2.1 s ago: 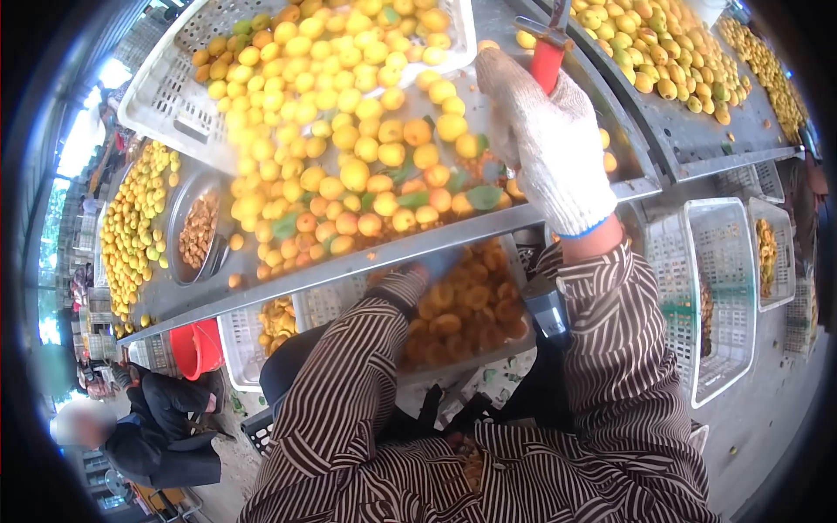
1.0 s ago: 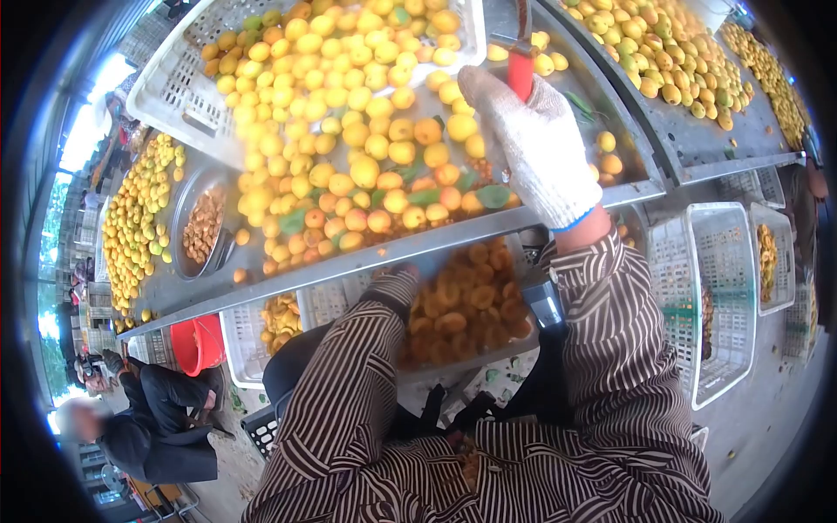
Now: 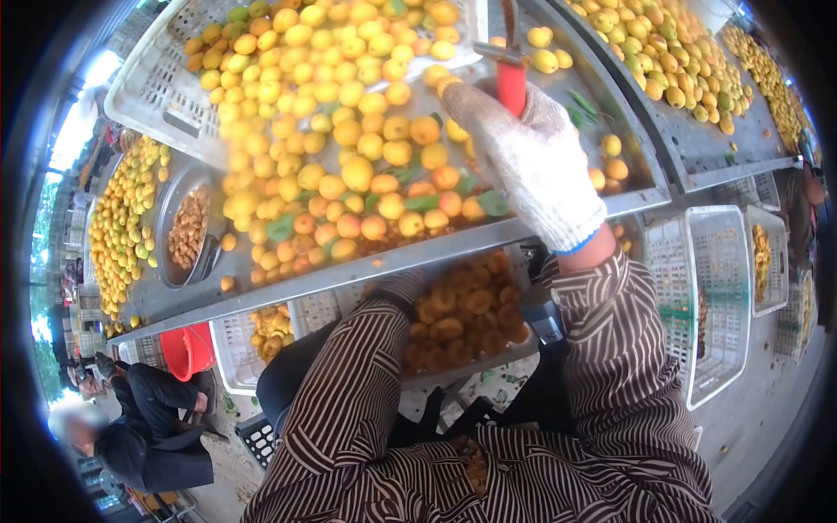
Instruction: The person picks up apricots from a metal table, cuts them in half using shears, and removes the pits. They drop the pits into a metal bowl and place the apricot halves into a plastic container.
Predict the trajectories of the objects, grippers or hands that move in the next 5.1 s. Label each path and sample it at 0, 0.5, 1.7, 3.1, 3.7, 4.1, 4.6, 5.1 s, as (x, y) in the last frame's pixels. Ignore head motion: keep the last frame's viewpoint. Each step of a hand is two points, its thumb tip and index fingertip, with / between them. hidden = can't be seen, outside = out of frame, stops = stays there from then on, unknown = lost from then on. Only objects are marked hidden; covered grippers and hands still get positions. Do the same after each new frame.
red-handled curved knife: (511, 68) (415, 175) (372, 239) (452, 149) (359, 245) (376, 200) (389, 183) (366, 229)
orange apricot: hidden hidden hidden hidden (306, 261) (327, 223) (320, 219) (305, 233)
left hand: (452, 262)/(444, 253) (462, 298)/(468, 298) (230, 152)/(238, 151) (399, 71)/(378, 64) (323, 281)/(341, 238) (337, 231)/(357, 208) (326, 229)/(342, 199) (330, 256)/(316, 190)
right hand: (453, 99)/(459, 111) (376, 218)/(409, 201) (367, 254)/(363, 229) (410, 152)/(418, 143) (340, 269)/(326, 226) (349, 227)/(346, 199) (353, 203)/(355, 191) (351, 251)/(358, 227)

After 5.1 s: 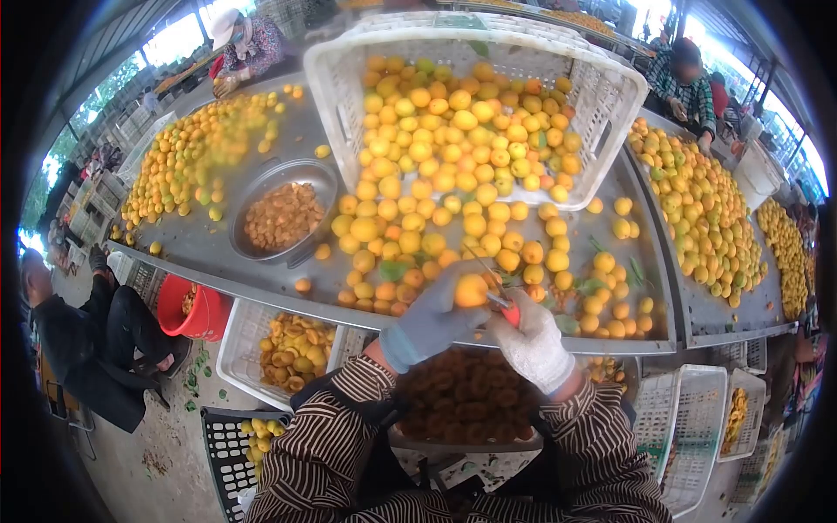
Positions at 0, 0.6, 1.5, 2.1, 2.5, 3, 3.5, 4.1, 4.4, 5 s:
red-handled curved knife: (506, 307) (501, 313) (498, 303) (493, 321) (488, 322) (483, 321) (476, 323) (478, 323) (474, 323) (507, 310)
orange apricot: (471, 290) (473, 296) (470, 285) (445, 267) (439, 268) (445, 268) (449, 270) (447, 272) (462, 284) (476, 306)
left hand: (489, 314)/(489, 265) (493, 318)/(486, 276) (476, 296)/(493, 271) (430, 269)/(458, 248) (450, 276)/(445, 245) (422, 250)/(461, 250) (439, 265)/(457, 258) (454, 271)/(461, 264) (444, 265)/(459, 287) (468, 288)/(489, 276)
right hand: (492, 318)/(496, 304) (489, 323)/(492, 298) (481, 338)/(465, 348) (474, 330)/(483, 320) (477, 327)/(486, 321) (468, 327)/(480, 325) (461, 332)/(471, 326) (461, 331)/(471, 328) (458, 329)/(468, 319) (475, 319)/(485, 285)

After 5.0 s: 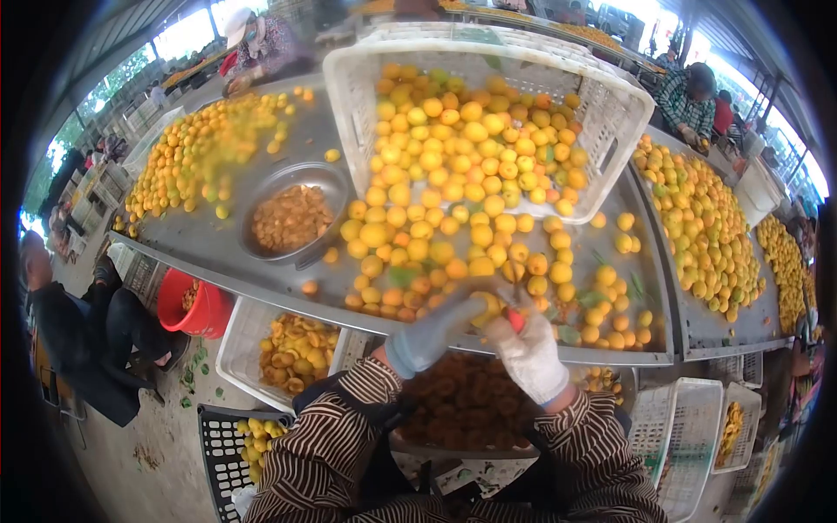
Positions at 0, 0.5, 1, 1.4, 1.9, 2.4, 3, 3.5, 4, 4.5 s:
red-handled curved knife: (515, 312) (514, 317) (520, 287) (540, 270) (480, 314) (519, 295) (606, 284) (587, 281) (579, 292) (580, 293)
orange apricot: (485, 309) (488, 307) (485, 291) (482, 279) (461, 298) (471, 312) (501, 341) (501, 347) (501, 353) (496, 353)
left hand: (479, 290)/(498, 279) (481, 301)/(486, 288) (502, 300)/(496, 262) (455, 271)/(468, 265) (450, 281)/(473, 282) (465, 281)/(484, 294) (499, 314)/(514, 324) (509, 331)/(504, 321) (498, 317)/(510, 336) (500, 319)/(515, 334)
right hand: (485, 320)/(494, 288) (480, 321)/(487, 293) (489, 303)/(493, 283) (531, 278)/(501, 279) (464, 317)/(473, 297) (492, 300)/(495, 294) (587, 260)/(571, 294) (565, 263)/(556, 291) (551, 275)/(542, 298) (540, 281)/(542, 304)

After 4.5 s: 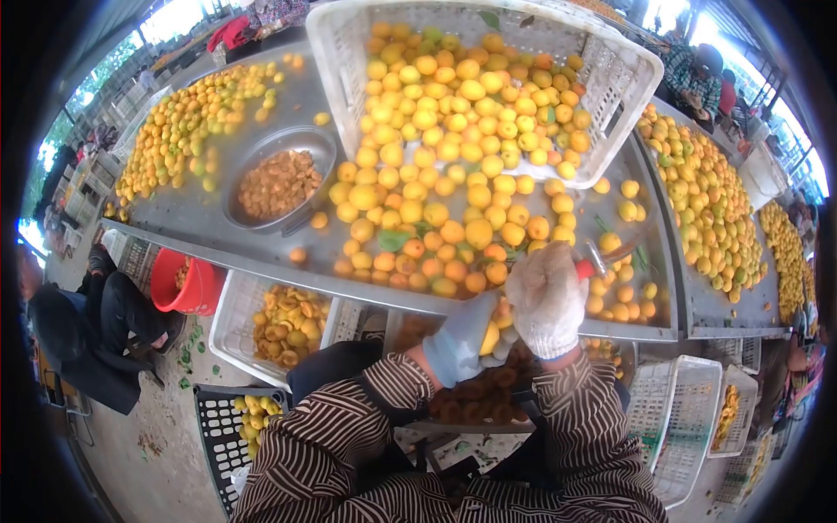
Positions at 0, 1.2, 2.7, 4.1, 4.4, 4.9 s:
red-handled curved knife: (588, 265) (578, 240) (657, 243) (658, 251) stops
orange apricot: (494, 328) (461, 274) hidden hidden hidden hidden
left hand: (499, 291)/(515, 308) (448, 242)/(478, 242) (450, 367)/(445, 354) (437, 367)/(436, 357) (414, 400)/(408, 393) (393, 399)/(389, 387)
right hand: (544, 251)/(546, 275) (548, 234)/(543, 248) (631, 236)/(615, 236) (635, 239)/(629, 247) stops

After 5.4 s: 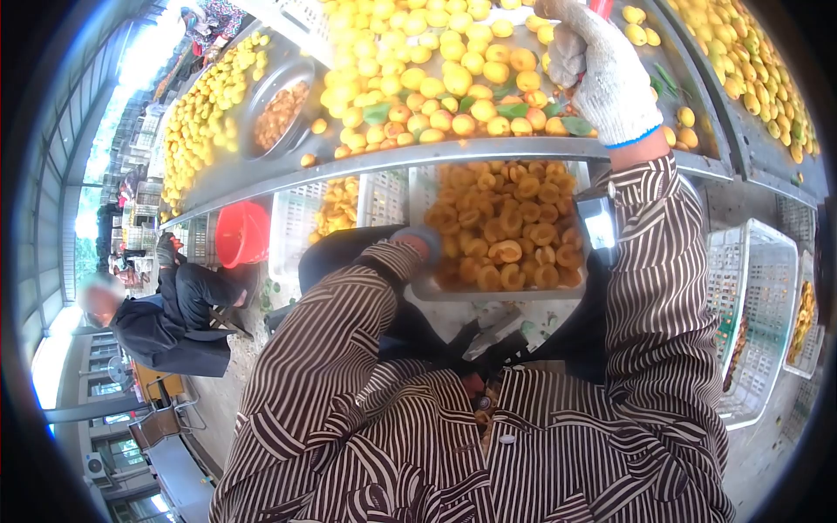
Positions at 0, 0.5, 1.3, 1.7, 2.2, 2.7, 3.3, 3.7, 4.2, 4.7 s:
red-handled curved knife: (602, 8) (520, 34) (574, 10) (653, 7) (622, 6) (602, 11) (546, 34) (554, 160) (657, 330) (697, 331)
yellow-orange apricot: hidden hidden hidden hidden hidden hidden (425, 22) (465, 121) (639, 303) (688, 345)
left hand: (432, 259)/(430, 251) (465, 157)/(484, 192) (252, 70)/(289, 63) (487, 134)/(494, 144) (343, 62)/(347, 68) (404, 37)/(377, 32) (417, 23)/(428, 12) (468, 136)/(501, 93) (633, 343)/(675, 284) (677, 376)/(710, 330)
right hand: outside/(556, 9) (480, 58)/(498, 53) (537, 15)/(548, 23) outside/(604, 12) outside/(579, 9) (559, 6)/(564, 16) (512, 39)/(516, 46) (546, 169)/(561, 150) (653, 333)/(674, 323) (691, 337)/(703, 334)

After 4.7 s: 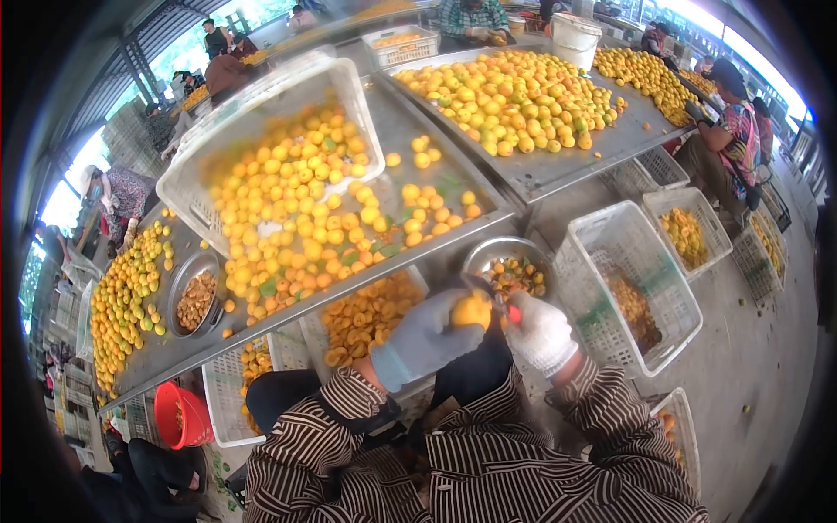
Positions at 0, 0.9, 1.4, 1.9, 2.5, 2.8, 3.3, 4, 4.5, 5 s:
red-handled curved knife: (507, 310) (413, 316) (354, 344) (376, 356) (378, 371) (358, 362) (412, 331) (505, 260) (375, 364) (372, 373)
yellow-orange apricot: (471, 311) (365, 309) (337, 341) (338, 364) (344, 372) (329, 366) (304, 351) (323, 349) (308, 347) (311, 347)
left hand: (475, 329)/(485, 297) (338, 291)/(376, 286) (310, 323)/(347, 324) (360, 382)/(343, 349) (368, 393)/(343, 350) (332, 393)/(350, 336) (301, 368)/(323, 319) (338, 366)/(334, 325) (307, 365)/(309, 323) (321, 366)/(307, 318)
right hand: (505, 315)/(515, 309) (409, 333)/(410, 324) (351, 358)/(361, 348) (361, 377)/(358, 352) (360, 389)/(364, 367) (356, 396)/(356, 407) (398, 348)/(399, 335) (495, 279)/(501, 262) (371, 381)/(372, 380) (367, 391)/(377, 382)

